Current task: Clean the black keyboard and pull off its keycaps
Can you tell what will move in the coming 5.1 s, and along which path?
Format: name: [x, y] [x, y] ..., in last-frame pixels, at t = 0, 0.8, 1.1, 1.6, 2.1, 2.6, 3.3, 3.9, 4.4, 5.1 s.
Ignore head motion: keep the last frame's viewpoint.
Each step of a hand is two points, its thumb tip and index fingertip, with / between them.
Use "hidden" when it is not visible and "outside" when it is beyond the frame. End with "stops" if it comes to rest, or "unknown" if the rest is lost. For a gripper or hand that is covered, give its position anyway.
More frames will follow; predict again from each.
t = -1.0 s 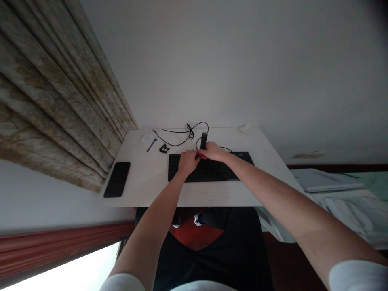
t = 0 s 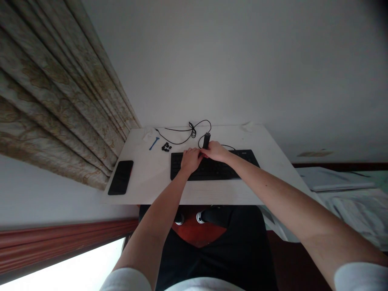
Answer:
black keycap puller brush tool: [206, 143] [201, 130] [212, 138] [214, 140] [211, 142] [205, 143] [210, 142] [205, 138] [227, 139] [240, 161]
left hand: [203, 156]/[201, 155] [203, 156]/[203, 155] [202, 154]/[202, 155] [201, 153]/[202, 152] [201, 154]/[202, 154] [203, 156]/[201, 156] [203, 155]/[202, 156] [203, 155]/[202, 154] [204, 156]/[204, 156] [182, 142]/[182, 142]
right hand: [202, 150]/[205, 156] [197, 140]/[200, 144] [203, 146]/[205, 149] [203, 148]/[205, 151] [204, 150]/[207, 155] [203, 151]/[206, 154] [204, 150]/[206, 156] [201, 146]/[203, 151] [214, 143]/[213, 145] [230, 157]/[227, 156]

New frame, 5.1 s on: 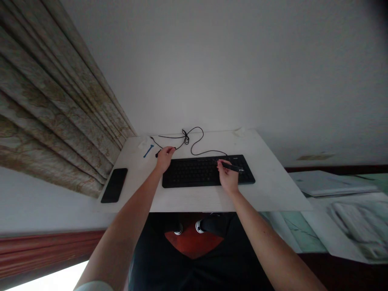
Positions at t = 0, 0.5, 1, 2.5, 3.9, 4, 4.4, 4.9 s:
black keycap puller brush tool: [229, 167] [229, 167] [229, 167] [203, 148] stops
left hand: [173, 149]/[175, 149] [166, 154]/[169, 150] [198, 161]/[199, 160] stops
right hand: [219, 162]/[218, 161] [219, 163]/[217, 162] [219, 163]/[218, 162] [198, 156]/[201, 160] stops

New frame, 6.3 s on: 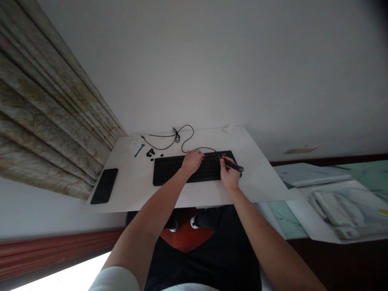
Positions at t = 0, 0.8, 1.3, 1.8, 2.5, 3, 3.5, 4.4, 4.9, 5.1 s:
black keycap puller brush tool: [232, 165] [227, 165] [227, 165] [228, 165] [231, 165] [211, 146] [199, 144] [197, 145] [202, 147] [197, 147]
left hand: [203, 158]/[205, 159] [152, 155]/[156, 151] [160, 156]/[162, 159] [148, 159]/[152, 158] [189, 159]/[191, 158] [191, 159]/[191, 158] [192, 159]/[192, 154] [191, 159]/[191, 158] stops
right hand: [222, 160]/[222, 158] [219, 161]/[218, 159] [219, 161]/[219, 159] [220, 161]/[219, 159] [223, 160]/[223, 158] [199, 149]/[200, 152] [192, 150]/[195, 155] [189, 154]/[191, 156] stops

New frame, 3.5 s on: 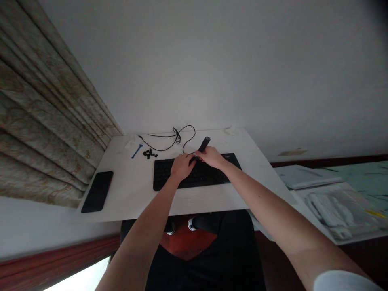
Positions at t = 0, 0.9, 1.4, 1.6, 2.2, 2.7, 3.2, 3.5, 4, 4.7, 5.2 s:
black keycap puller brush tool: [202, 146] [201, 147] [206, 149] [201, 149] [208, 140] [233, 169] [227, 170] [229, 169] [232, 170] [207, 145] [203, 148]
left hand: [195, 161]/[195, 156] [193, 161]/[193, 160] [194, 161]/[194, 160] [194, 161]/[193, 160] [193, 159]/[193, 159] [171, 149]/[172, 151] [148, 154]/[150, 151] [174, 157]/[178, 155] [196, 160]/[195, 158] stops
right hand: [194, 152]/[197, 158] [192, 156]/[194, 159] [194, 155]/[194, 158] [193, 157]/[194, 160] [197, 147]/[197, 150] [222, 165]/[220, 164] [218, 168]/[217, 165] [219, 167]/[218, 164] [221, 166]/[220, 164] [199, 151]/[203, 158] [196, 155]/[199, 159]

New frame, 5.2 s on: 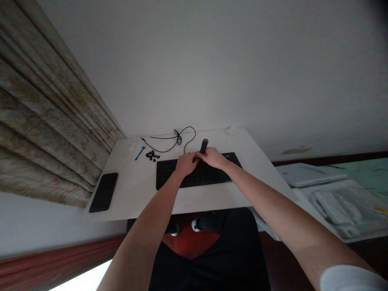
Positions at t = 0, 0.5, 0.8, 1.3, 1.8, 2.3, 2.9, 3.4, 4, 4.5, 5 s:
black keycap puller brush tool: [203, 148] [205, 151] [205, 148] [205, 152] [206, 152] [205, 150] [202, 145] [226, 149] [227, 147] [212, 147] [209, 147]
left hand: [198, 160]/[196, 159] [198, 161]/[197, 159] [198, 160]/[197, 160] [199, 161]/[197, 159] [199, 161]/[197, 160] [198, 161]/[197, 159] [198, 161]/[197, 159] [173, 152]/[173, 153] [181, 159]/[182, 154] [200, 157]/[202, 157] [201, 160]/[202, 160]
right hand: [197, 155]/[200, 160] [199, 156]/[198, 159] [199, 154]/[200, 159] [198, 157]/[198, 160] [198, 156]/[198, 159] [198, 156]/[200, 160] [198, 152]/[200, 156] [213, 153]/[213, 154] [213, 152]/[212, 154] [204, 153]/[204, 156] [203, 154]/[205, 158]

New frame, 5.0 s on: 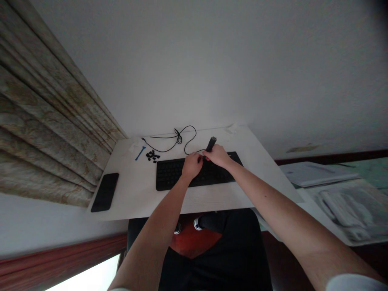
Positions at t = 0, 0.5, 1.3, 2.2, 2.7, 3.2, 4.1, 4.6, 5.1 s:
black keycap puller brush tool: [210, 146] [209, 146] [209, 152] [216, 149] [213, 145] [214, 149] [210, 149] [213, 146] [218, 148]

